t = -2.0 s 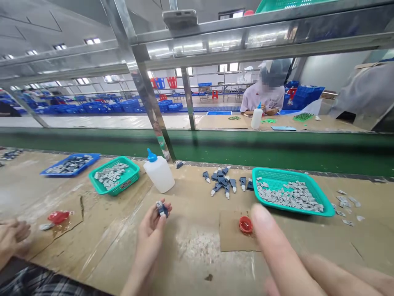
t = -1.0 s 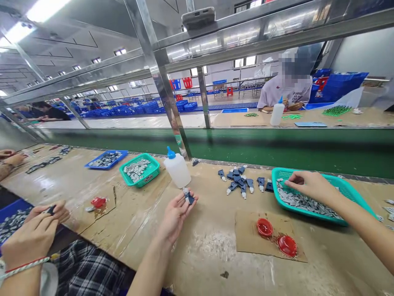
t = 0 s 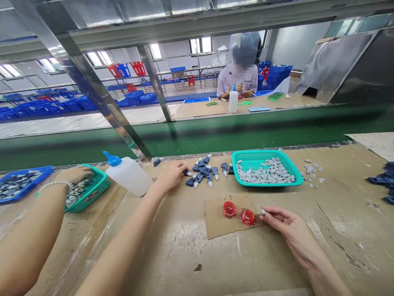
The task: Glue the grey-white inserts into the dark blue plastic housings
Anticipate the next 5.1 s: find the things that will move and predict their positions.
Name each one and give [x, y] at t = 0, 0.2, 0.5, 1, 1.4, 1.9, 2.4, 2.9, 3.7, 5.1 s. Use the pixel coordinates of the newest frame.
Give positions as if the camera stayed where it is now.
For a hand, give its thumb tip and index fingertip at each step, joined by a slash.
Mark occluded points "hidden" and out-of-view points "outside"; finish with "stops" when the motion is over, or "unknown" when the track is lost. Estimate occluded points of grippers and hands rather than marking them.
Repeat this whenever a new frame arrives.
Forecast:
dark blue housing with grey tip: [188, 173] [185, 167] [194, 183] [168, 201] [193, 221] [201, 223] [204, 227] [221, 235] [229, 225] [157, 194]
small grey-white insert: [263, 212] [262, 214] [260, 215] [258, 215] [253, 216] [256, 216] [261, 216] [232, 235] [235, 233] hidden
left hand: [183, 172]/[190, 171] [186, 173]/[190, 167] [191, 187]/[195, 182] [166, 205]/[166, 198] [194, 221]/[196, 214] [200, 223]/[201, 216] [205, 221]/[209, 216] [229, 239]/[218, 224] [240, 239]/[235, 214] [185, 185]/[187, 178]
right hand: [265, 216]/[263, 209] [261, 217]/[261, 213] [262, 216]/[260, 214] [261, 217]/[258, 214] [255, 216]/[255, 218] [259, 217]/[258, 218] [264, 218]/[265, 218] [236, 234]/[238, 240] [238, 232]/[239, 240] [267, 200]/[267, 196]

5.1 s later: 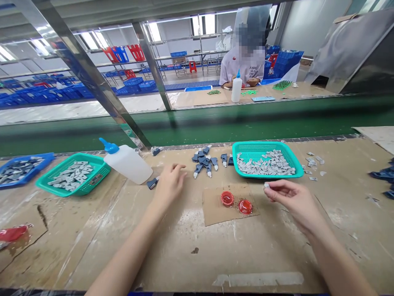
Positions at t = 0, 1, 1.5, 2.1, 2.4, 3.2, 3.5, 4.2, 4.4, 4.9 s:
dark blue housing with grey tip: [198, 169] [184, 193] [213, 212] [231, 230] [229, 236] [224, 231] [228, 236] [232, 232] [225, 221] [203, 226]
small grey-white insert: [267, 187] [250, 205] [254, 207] [237, 232] [235, 239] [230, 233] [232, 235] [236, 239] hidden hidden
left hand: [183, 175]/[184, 168] [177, 189]/[179, 185] [211, 211]/[209, 203] [233, 232]/[228, 220] [232, 236]/[227, 223] [223, 235]/[223, 221] [224, 238]/[230, 227] [240, 247]/[233, 213] [228, 227]/[229, 205] [205, 222]/[210, 215]
right hand: [264, 191]/[264, 187] [252, 206]/[252, 208] [256, 210]/[256, 211] [237, 232]/[241, 230] [233, 236]/[240, 236] [233, 236]/[231, 233] [234, 236]/[240, 232] [238, 241]/[243, 238] [242, 230]/[235, 229] [262, 162]/[261, 160]

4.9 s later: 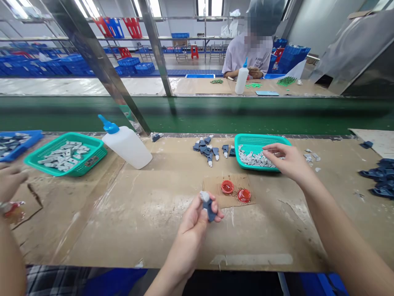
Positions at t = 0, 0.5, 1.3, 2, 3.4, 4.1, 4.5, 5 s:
dark blue housing with grey tip: [208, 207] [152, 166] [150, 170] hidden hidden hidden hidden hidden
dark blue housing with grey tip: hidden hidden [209, 147] [202, 184] [242, 203] [150, 186] [146, 183] [140, 179]
dark blue housing with grey tip: [209, 158] [209, 158] [209, 158] [209, 158] [209, 158] [209, 158] [209, 158] [214, 165]
small grey-white insert: hidden hidden [267, 184] [249, 193] [241, 210] hidden hidden hidden
left hand: [208, 205]/[213, 199] [153, 168]/[156, 157] [208, 150]/[208, 146] [196, 185]/[195, 178] [241, 211]/[239, 190] [154, 187]/[154, 180] [148, 178]/[153, 162] [208, 167]/[214, 167]
right hand: [264, 153]/[262, 152] [239, 149]/[240, 151] [268, 183]/[268, 186] [250, 191]/[251, 196] [242, 206]/[245, 208] [246, 149]/[245, 149] [238, 150]/[238, 151] [249, 146]/[245, 146]

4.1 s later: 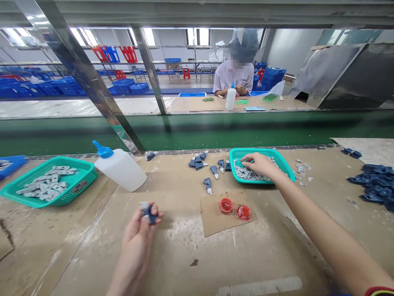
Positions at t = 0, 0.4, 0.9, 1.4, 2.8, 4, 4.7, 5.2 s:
dark blue housing with grey tip: [149, 213] [144, 210] [138, 206] [138, 206] hidden hidden hidden hidden
dark blue housing with grey tip: [207, 184] [207, 184] [207, 185] [198, 192] [244, 229] [168, 206] [145, 195] [145, 195]
dark blue housing with grey tip: [214, 170] [214, 170] [214, 170] [214, 170] [214, 170] [214, 170] [215, 169] [201, 174]
small grey-white insert: hidden hidden hidden [258, 211] [246, 229] hidden hidden hidden
left hand: [152, 212]/[152, 204] [145, 201]/[151, 184] [207, 185]/[213, 185] [195, 188]/[200, 184] [241, 229]/[237, 217] [170, 210]/[171, 198] [204, 173]/[218, 170] [206, 178]/[207, 172]
right hand: [243, 163]/[242, 163] [235, 165]/[235, 165] [246, 160]/[242, 161] [260, 207]/[258, 203] [248, 222]/[263, 227] [255, 168]/[250, 166] [251, 164]/[249, 168] [262, 201]/[262, 202]

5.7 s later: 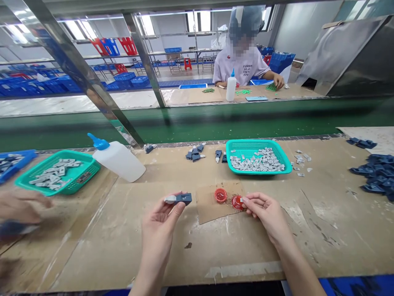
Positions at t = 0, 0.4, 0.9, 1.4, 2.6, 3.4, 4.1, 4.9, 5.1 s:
dark blue housing with grey tip: [181, 198] [194, 207] [223, 217] [226, 227] [176, 198] [140, 187] [140, 187] hidden hidden
dark blue housing with grey tip: [218, 155] [218, 155] [218, 155] [218, 155] [218, 155] [218, 152] [184, 162] [208, 207] [224, 213]
small grey-white insert: [242, 200] [244, 201] [231, 216] hidden hidden hidden hidden hidden hidden
small grey-white insert: hidden hidden hidden hidden hidden hidden [245, 198] [247, 205] [238, 216]
left hand: [183, 202]/[179, 194] [194, 210]/[190, 197] [223, 222]/[222, 214] [221, 229]/[229, 225] [178, 200]/[180, 187] [204, 161]/[218, 159] [178, 156]/[182, 154] [207, 207]/[204, 200] [224, 213]/[220, 204]
right hand: [243, 198]/[244, 200] [246, 199]/[248, 202] [232, 214]/[236, 217] [230, 220]/[228, 213] [258, 161]/[257, 160] [249, 149]/[244, 151] [246, 196]/[250, 195] [249, 204]/[266, 209] [242, 212]/[259, 216]

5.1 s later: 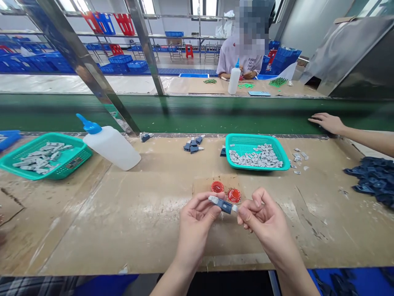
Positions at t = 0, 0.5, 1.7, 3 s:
dark blue housing with grey tip: [223, 206] [227, 211] hidden [134, 168]
dark blue housing with grey tip: [199, 140] [199, 140] [199, 140] [188, 176]
left hand: [221, 205]/[217, 196] [231, 215]/[228, 200] [146, 172]/[152, 160] [189, 180]/[191, 169]
right hand: [240, 205]/[256, 210] [231, 209]/[241, 211] [238, 155]/[243, 157] [253, 186]/[251, 180]

